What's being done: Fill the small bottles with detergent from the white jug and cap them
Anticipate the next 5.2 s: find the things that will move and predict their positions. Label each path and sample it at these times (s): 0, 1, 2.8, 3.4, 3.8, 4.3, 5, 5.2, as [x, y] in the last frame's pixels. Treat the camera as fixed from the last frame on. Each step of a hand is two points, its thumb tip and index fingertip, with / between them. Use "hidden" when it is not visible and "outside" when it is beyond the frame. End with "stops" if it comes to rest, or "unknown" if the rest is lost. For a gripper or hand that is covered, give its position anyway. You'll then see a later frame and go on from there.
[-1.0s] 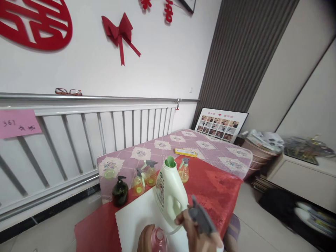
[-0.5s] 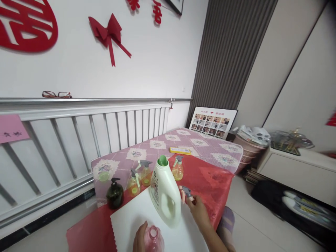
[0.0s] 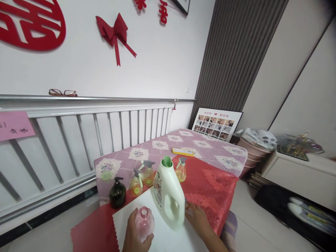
white detergent jug: [169, 193] [182, 204] [181, 214] stops

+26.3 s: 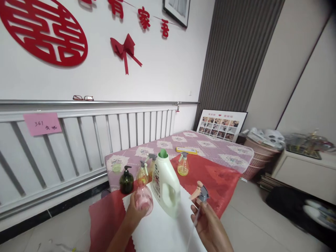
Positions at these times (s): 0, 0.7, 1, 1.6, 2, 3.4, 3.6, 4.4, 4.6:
pink translucent bottle: [143, 200] [156, 225] [163, 238] [164, 237] [162, 239] [158, 239] [159, 238] [165, 244] [164, 244]
gray and pink spray head: [202, 193] [203, 187] [182, 188] [169, 196] [165, 212] [163, 214] [162, 214] [164, 217] [165, 218]
right hand: [201, 199]/[197, 200] [195, 189]/[194, 191] [177, 192]/[179, 192] [164, 204]/[167, 201] [161, 217]/[160, 216] [156, 221]/[165, 221] [156, 219]/[166, 222] [167, 228]/[159, 211] [165, 227]/[158, 214]

